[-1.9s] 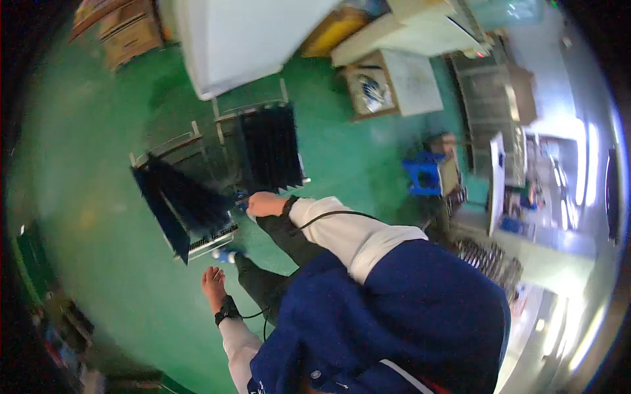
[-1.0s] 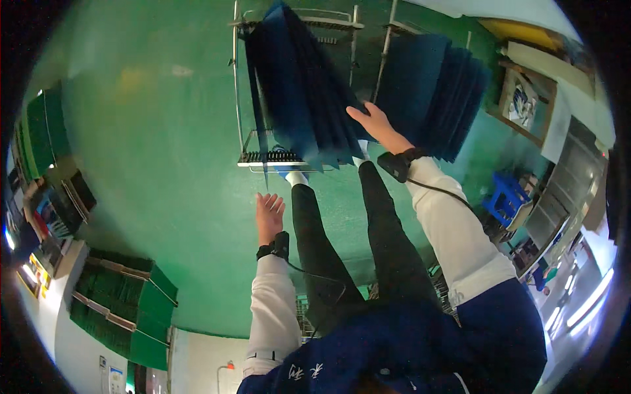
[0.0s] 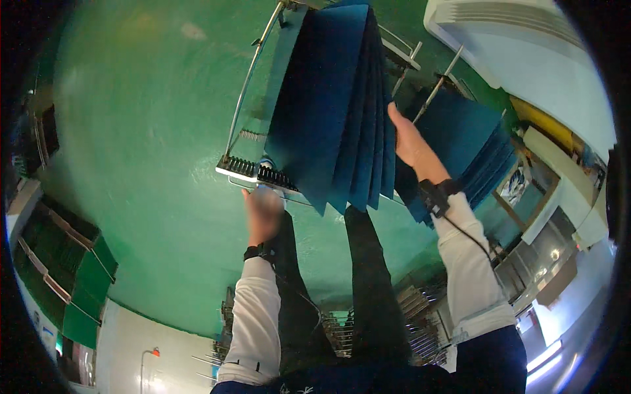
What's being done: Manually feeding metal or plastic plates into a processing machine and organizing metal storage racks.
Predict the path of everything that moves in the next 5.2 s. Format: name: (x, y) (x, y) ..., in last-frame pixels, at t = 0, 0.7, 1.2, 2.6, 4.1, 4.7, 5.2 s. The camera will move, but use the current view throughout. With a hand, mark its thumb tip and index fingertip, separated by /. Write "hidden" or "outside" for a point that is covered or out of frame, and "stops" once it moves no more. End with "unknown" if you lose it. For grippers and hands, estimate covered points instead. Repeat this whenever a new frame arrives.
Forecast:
metal slotted rack: (315, 108) (306, 109) (341, 122) (443, 253) (506, 269) (525, 244) (532, 230)
blue plate: (281, 84) (273, 97) (312, 101) (489, 252) (531, 277) (543, 248) (552, 230)
stack of blue plates: (335, 108) (330, 116) (368, 136) (449, 299) (515, 287) (532, 265) (540, 251)
left hand: (242, 190)/(259, 186) (241, 195)/(251, 188) (238, 201)/(246, 197) (458, 332)/(434, 294) (556, 262)/(552, 258) (565, 233)/(562, 230) (567, 215)/(564, 214)
right hand: (392, 104)/(371, 111) (375, 28)/(378, 36) (439, 61)/(437, 73) (476, 279)/(469, 269) (474, 310)/(473, 311) (511, 283)/(510, 283) (529, 268)/(527, 269)

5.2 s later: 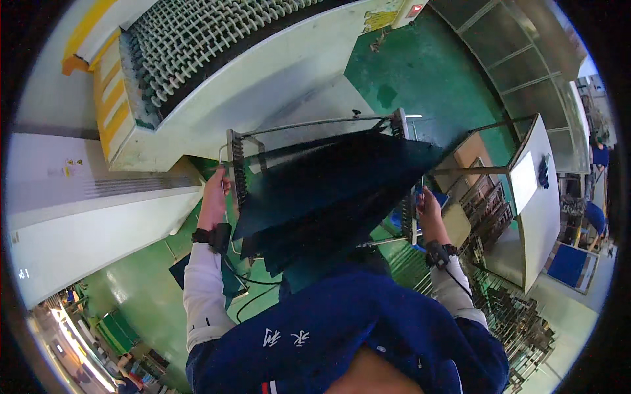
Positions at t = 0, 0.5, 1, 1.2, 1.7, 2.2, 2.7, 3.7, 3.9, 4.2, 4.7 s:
metal slotted rack: (323, 185) (317, 163) (316, 163) (316, 162) (320, 155) stops
blue plate: (315, 145) (303, 119) (299, 122) (292, 122) (295, 112) (295, 112) (295, 112) (295, 112) (295, 112) (280, 124) (282, 123)
stack of blue plates: (330, 202) (325, 168) (328, 167) (324, 168) (334, 167) (333, 167) (312, 160) (324, 177) (336, 176) stops
left hand: (221, 171)/(226, 174) (222, 164)/(229, 167) (229, 192)/(233, 196) (248, 231)/(251, 229) (286, 256)/(290, 252) (299, 273)/(298, 270) (291, 281)/(295, 277) (276, 252)/(280, 246) (281, 265)/(285, 261) (292, 279)/(296, 275) (299, 282)/(302, 277)
right hand: (424, 187)/(421, 193) (410, 133)/(408, 138) (394, 124)/(393, 128) (394, 125)/(396, 125) (387, 159)/(385, 152) (368, 180)/(359, 174) (340, 157)/(338, 151) (338, 133)/(335, 123) (319, 90)/(313, 76) (307, 97)/(305, 91) (305, 94)/(309, 89)

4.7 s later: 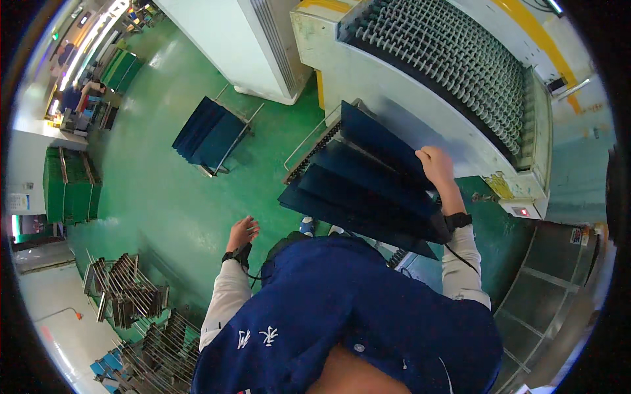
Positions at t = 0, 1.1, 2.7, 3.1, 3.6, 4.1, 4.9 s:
blue plate: (385, 144) (391, 144) (476, 89) (463, 92) (469, 72) (461, 62) (467, 43)
left hand: (248, 217)/(252, 218) (246, 214)/(250, 216) (245, 195)/(249, 199) (245, 197)/(249, 200) (246, 201)/(250, 204) (249, 205)/(252, 207) (241, 228)/(245, 228)
right hand: (416, 153)/(421, 155) (425, 159)/(429, 158) (501, 149)/(503, 142) (461, 129)/(456, 129) (459, 111)/(446, 112) (445, 95)/(456, 82) (446, 66)/(455, 57)

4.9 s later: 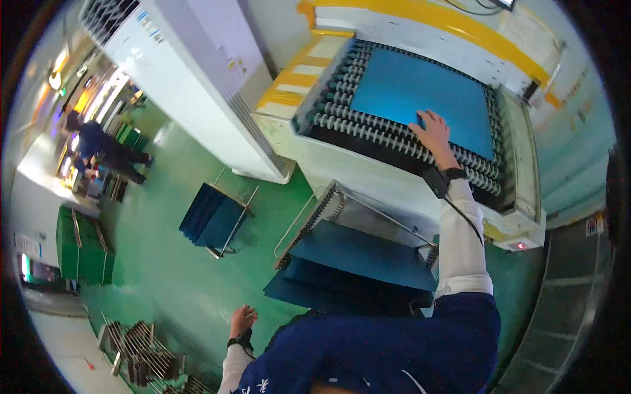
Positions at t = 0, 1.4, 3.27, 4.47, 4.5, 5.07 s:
blue plate: (424, 98) (436, 75) stops
blue plate: (363, 254) (363, 254) (425, 156) (412, 154) (412, 154) (416, 149)
stack of blue plates: (345, 290) (345, 290) (351, 289) (342, 302) stops
left hand: (244, 306)/(248, 306) (249, 297)/(253, 297) (289, 284)/(284, 274) (284, 286)/(281, 276) stops
right hand: (411, 127)/(420, 113) (374, 231)/(376, 209) (469, 211)/(471, 201) (406, 201)/(402, 207) (407, 201)/(402, 206) (410, 192)/(405, 197)

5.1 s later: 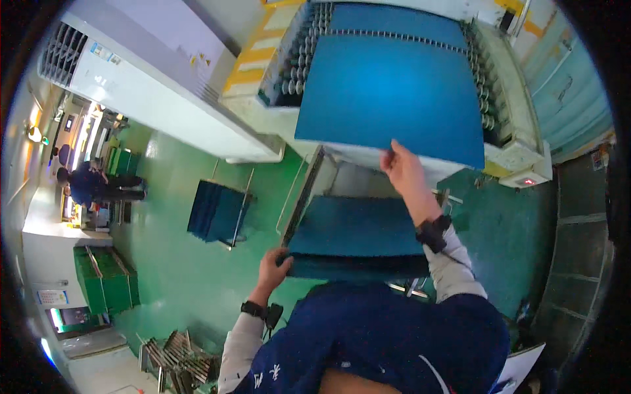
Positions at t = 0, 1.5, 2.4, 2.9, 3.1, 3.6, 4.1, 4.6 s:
blue plate: (392, 94) (395, 54) stops
blue plate: (355, 226) (362, 223) (364, 228) (377, 235) (380, 235) (384, 233) (383, 228) (370, 221)
stack of blue plates: (355, 266) (345, 261) (351, 269) (359, 270) (367, 269) (370, 264) (381, 259) (372, 249)
left hand: (290, 259)/(286, 250) (293, 250)/(290, 232) (292, 266)/(296, 243) (287, 275)/(292, 250) (288, 284)/(294, 254) (297, 280)/(299, 257) (293, 270)/(293, 246) (295, 260)/(295, 235)
right hand: (396, 139)/(393, 145) (376, 237)/(375, 233) (370, 246)/(371, 238) (359, 255)/(364, 240) (387, 240)/(393, 230) (388, 261)/(395, 244) (375, 249)/(380, 242) (378, 234)/(383, 227)

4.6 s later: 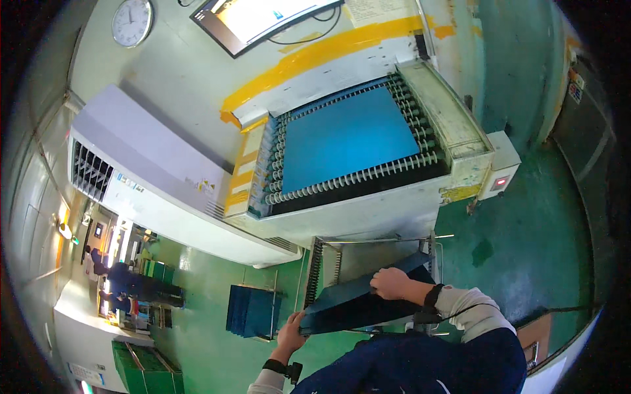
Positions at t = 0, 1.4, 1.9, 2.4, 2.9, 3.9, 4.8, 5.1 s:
blue plate: (363, 286) (337, 287) (338, 270) (345, 275) (340, 273) (346, 206) (347, 196) (348, 191)
stack of blue plates: (363, 307) (342, 296) (343, 290) (344, 290) (349, 290) stops
left hand: (309, 333)/(304, 313) (306, 318)/(298, 292) (312, 313)/(314, 307) (312, 312)/(315, 306) (314, 314)/(313, 309) stops
right hand: (374, 294)/(378, 287) (371, 269)/(372, 266) (367, 257)/(368, 248) (373, 263)/(373, 257) (379, 259)/(381, 249) (385, 245)/(381, 238) (360, 235)/(361, 240) (359, 231)/(358, 236)

